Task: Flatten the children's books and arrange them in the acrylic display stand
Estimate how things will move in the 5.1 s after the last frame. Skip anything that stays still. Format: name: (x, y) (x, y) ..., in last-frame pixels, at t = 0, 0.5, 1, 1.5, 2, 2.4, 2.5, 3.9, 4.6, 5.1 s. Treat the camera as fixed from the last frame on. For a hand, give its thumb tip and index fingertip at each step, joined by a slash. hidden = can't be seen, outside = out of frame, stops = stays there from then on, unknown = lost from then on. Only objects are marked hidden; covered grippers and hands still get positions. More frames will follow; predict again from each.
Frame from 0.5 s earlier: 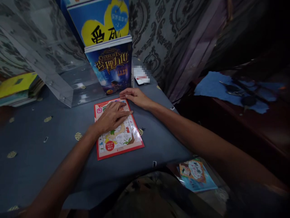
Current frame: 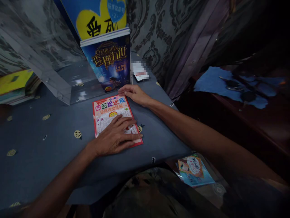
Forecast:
red-bordered picture puzzle book: (116, 121) (117, 124) (117, 124) (99, 129) (95, 127) (95, 126) (95, 126) (112, 117) (111, 121) (108, 120)
left hand: (134, 142)/(143, 137) (123, 124)/(128, 120) (103, 114)/(100, 106) (104, 108)/(105, 102) (121, 114)/(117, 113) (118, 112)/(117, 114) (119, 112)/(117, 113) (128, 133)/(128, 127) (91, 116)/(87, 110) (90, 113)/(89, 112)
right hand: (123, 93)/(119, 93) (120, 107)/(114, 103) (122, 110)/(116, 103) (121, 108)/(116, 107) (129, 98)/(124, 95) (129, 97)/(123, 95) (128, 98)/(123, 95) (124, 104)/(118, 104) (116, 122)/(112, 112) (118, 115)/(114, 102)

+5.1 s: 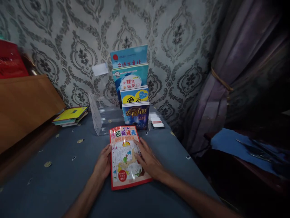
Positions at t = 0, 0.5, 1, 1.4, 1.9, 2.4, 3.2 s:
red-bordered picture puzzle book: (128, 156) (117, 143) (118, 145) (114, 147) (106, 130) (86, 109) (80, 101)
left hand: (114, 145)/(114, 144) (97, 128)/(106, 130) (103, 141)/(108, 139) (103, 148)/(103, 138) (96, 133)/(99, 118) (76, 111)/(76, 96) (63, 100)/(62, 101)
right hand: (135, 154)/(133, 141) (133, 140)/(131, 131) (133, 144)/(131, 139) (128, 146)/(127, 143) (117, 129)/(117, 124) (97, 110)/(100, 107) (97, 104)/(93, 102)

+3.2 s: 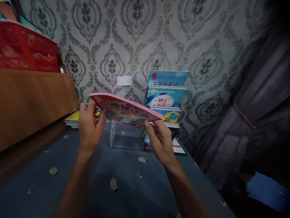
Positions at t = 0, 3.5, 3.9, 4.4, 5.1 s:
red-bordered picture puzzle book: (124, 113) (131, 90) stops
left hand: (106, 108)/(103, 108) (116, 79)/(117, 84) (116, 84)/(117, 90) (118, 86)/(120, 90) (120, 83)/(122, 88)
right hand: (146, 122)/(138, 118) (143, 77)/(141, 67) (141, 78)/(138, 75) (141, 78)/(137, 78) (137, 78)/(139, 80)

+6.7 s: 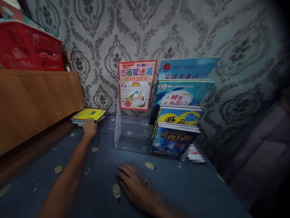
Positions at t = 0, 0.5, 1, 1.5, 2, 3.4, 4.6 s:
yellow book with red edge: (90, 114) (90, 113) (90, 117) (90, 119) (89, 121) (87, 136) (88, 157)
left hand: (96, 123)/(95, 119) (96, 121)/(96, 119) (88, 127)/(89, 122) (85, 130)/(89, 124) (89, 130)/(91, 123) (83, 147)/(89, 137) (81, 164)/(91, 152)

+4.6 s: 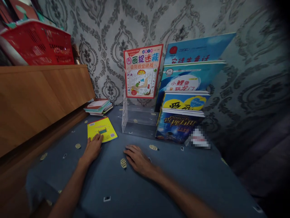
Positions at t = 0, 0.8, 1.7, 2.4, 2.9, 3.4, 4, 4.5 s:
yellow book with red edge: (101, 131) (106, 140) (106, 142) (111, 154) (123, 165) (157, 177) (178, 188) (174, 189)
left hand: (96, 143)/(103, 136) (109, 141)/(108, 138) (101, 130)/(98, 128) (105, 138)/(101, 135) (114, 148)/(109, 144) (131, 166)/(126, 161) (139, 161)/(142, 159) (140, 153)/(143, 153)
right hand: (127, 156)/(123, 153) (129, 153)/(124, 150) (132, 169)/(130, 168) (133, 213)/(135, 214) outside (141, 213)/(137, 209) (148, 190)/(142, 186) (141, 203)/(136, 190)

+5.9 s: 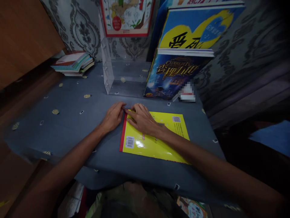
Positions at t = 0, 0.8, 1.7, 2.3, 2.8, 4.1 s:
left hand: (122, 110)/(126, 107) (128, 112)/(127, 113) (129, 113)/(127, 112) (161, 124)/(165, 121) (172, 118)/(181, 116) (174, 157)/(197, 163)
right hand: (127, 118)/(125, 113) (135, 118)/(135, 112) (181, 120)/(175, 116) (185, 118)/(176, 116) stops

